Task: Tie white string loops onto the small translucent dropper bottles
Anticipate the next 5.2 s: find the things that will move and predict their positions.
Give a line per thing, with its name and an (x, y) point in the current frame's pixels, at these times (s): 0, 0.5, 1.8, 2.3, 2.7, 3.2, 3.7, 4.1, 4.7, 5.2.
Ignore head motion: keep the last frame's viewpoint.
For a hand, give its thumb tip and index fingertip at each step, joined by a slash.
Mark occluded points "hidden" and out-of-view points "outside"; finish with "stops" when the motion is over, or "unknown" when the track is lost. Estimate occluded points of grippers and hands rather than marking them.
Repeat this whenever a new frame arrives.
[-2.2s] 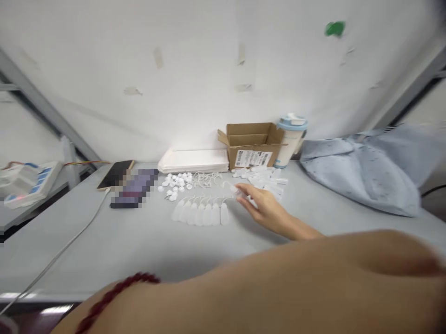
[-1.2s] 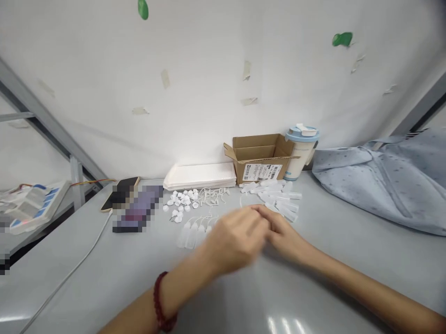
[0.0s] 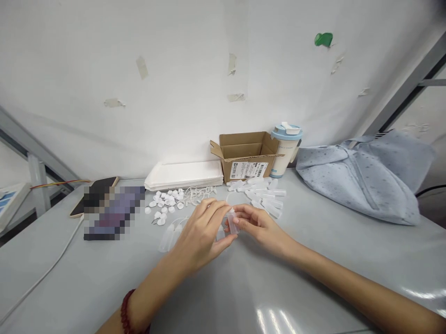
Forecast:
small translucent dropper bottle: (231, 224) (230, 236) stops
small translucent dropper bottle: hidden hidden hidden hidden hidden hidden (233, 186) (232, 185) (245, 213) (243, 224)
white string loop: hidden hidden hidden hidden (203, 193) (197, 194) (200, 195) (202, 195) (222, 209) (235, 208)
left hand: (233, 231)/(235, 211) (230, 244)/(236, 225) (194, 207)/(207, 208) (196, 208)/(208, 204) (196, 198)/(209, 192) (199, 193)/(201, 190) (201, 198)/(201, 194) (203, 198)/(204, 201) (219, 211)/(224, 212) (231, 225)/(239, 222)
right hand: (233, 219)/(227, 215) (232, 227)/(235, 235) (237, 222)/(239, 230) (231, 252)/(229, 224) (228, 258)/(227, 226) (227, 261)/(227, 226) (239, 194)/(234, 189) (238, 187)/(232, 186) (246, 218)/(241, 213) (246, 232)/(236, 222)

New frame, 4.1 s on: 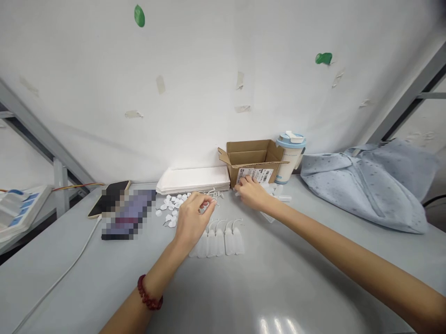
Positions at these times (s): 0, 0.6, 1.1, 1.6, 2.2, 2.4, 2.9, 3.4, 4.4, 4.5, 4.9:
small translucent dropper bottle: (238, 190) (253, 217) (251, 228) (253, 226) (255, 232) (254, 234) (253, 236) (248, 243) stops
white string loop: (212, 199) (231, 213) (244, 212) (246, 214) (250, 212) hidden hidden hidden (244, 223) stops
left hand: (213, 202)/(214, 205) (229, 215)/(233, 216) (240, 228)/(248, 226) (241, 233)/(254, 221) (243, 234)/(256, 225) (251, 239)/(256, 222) (253, 242)/(258, 225) (247, 250)/(254, 234) (211, 209)/(216, 214) (211, 210)/(216, 216) (208, 210)/(213, 214)
right hand: (245, 193)/(238, 192) (253, 222)/(249, 217) (255, 235)/(244, 226) (256, 232)/(245, 219) (253, 228)/(248, 221) (253, 229)/(247, 222) (252, 229)/(244, 224) (252, 235)/(249, 238) (255, 227)/(250, 229) (257, 218)/(251, 219) (243, 189)/(238, 189)

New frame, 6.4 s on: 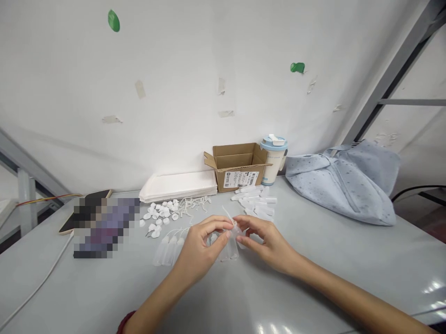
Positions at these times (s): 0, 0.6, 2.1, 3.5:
small translucent dropper bottle: (238, 233) (238, 235) (239, 231) (239, 243)
left hand: (228, 233)/(236, 232) (233, 230)/(232, 234) (238, 242)/(239, 223) (239, 251)/(241, 235)
right hand: (239, 238)/(232, 221) (238, 241)/(233, 230) (239, 235)/(238, 226) (239, 233)/(237, 235)

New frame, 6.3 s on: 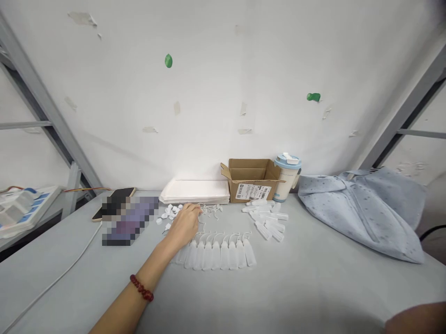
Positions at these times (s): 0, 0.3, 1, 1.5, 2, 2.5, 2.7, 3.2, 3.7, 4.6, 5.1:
small translucent dropper bottle: hidden hidden (243, 202) (251, 213) (257, 226) (249, 235) (246, 241) stops
white string loop: hidden (199, 208) (201, 206) (202, 208) (202, 209) (228, 228) (242, 231) (243, 226) (238, 236) (240, 228) (239, 224)
left hand: (195, 215)/(203, 214) (195, 214)/(203, 211) (198, 209)/(204, 207) (199, 213)/(207, 205) (203, 210)/(206, 209) (230, 224)/(227, 223) (239, 231)/(237, 232) (240, 230)/(240, 233) (243, 232)/(243, 237) (246, 235)/(248, 239) (246, 236)/(251, 240)

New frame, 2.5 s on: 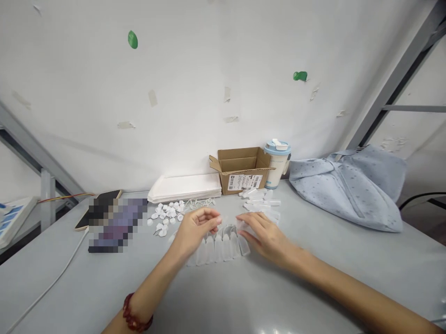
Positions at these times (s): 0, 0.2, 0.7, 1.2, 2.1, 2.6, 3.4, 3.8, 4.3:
small translucent dropper bottle: (242, 225) (239, 232) (239, 233) (238, 234) (239, 234) (238, 231) (242, 240) (235, 236) (244, 243)
white string loop: (221, 221) (235, 223) (235, 218) (231, 228) (233, 220) (231, 216) (235, 211) (236, 217) (236, 226)
left hand: (222, 217)/(219, 216) (231, 223)/(230, 225) (231, 223)/(232, 225) (235, 224)/(236, 229) (238, 227)/(240, 230) (238, 228)/(244, 231) (240, 244)/(244, 222) (233, 244)/(237, 220) (159, 253)/(167, 228)
right hand: (243, 229)/(236, 220) (241, 237)/(232, 227) (242, 236)/(232, 227) (240, 239)/(230, 225) (239, 239)/(236, 228) (240, 235)/(237, 227) (241, 227)/(243, 227) (236, 230)/(234, 226) (238, 227)/(235, 223)

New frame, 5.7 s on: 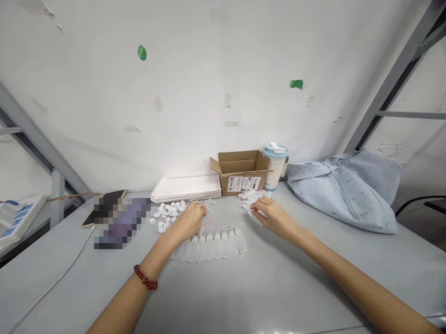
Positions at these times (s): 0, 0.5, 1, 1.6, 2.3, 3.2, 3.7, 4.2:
small translucent dropper bottle: (252, 211) (252, 213) (240, 221) (236, 228) (236, 230) (238, 227) (233, 241) (143, 300)
white string loop: (208, 205) (213, 203) (221, 213) (223, 218) (228, 214) (235, 210) (233, 220) (160, 267)
left hand: (198, 216)/(209, 218) (208, 211)/(211, 210) (226, 218)/(225, 222) (230, 224)/(231, 225) (234, 226)/(236, 228) (228, 225)/(230, 211) (232, 250)/(239, 231) (132, 316)/(153, 279)
right hand: (254, 210)/(252, 212) (254, 220)/(256, 218) (242, 227)/(236, 218) (239, 235)/(231, 222) (236, 238)/(233, 226) (238, 228)/(238, 223) (236, 229)/(237, 229) (235, 226)/(237, 230)

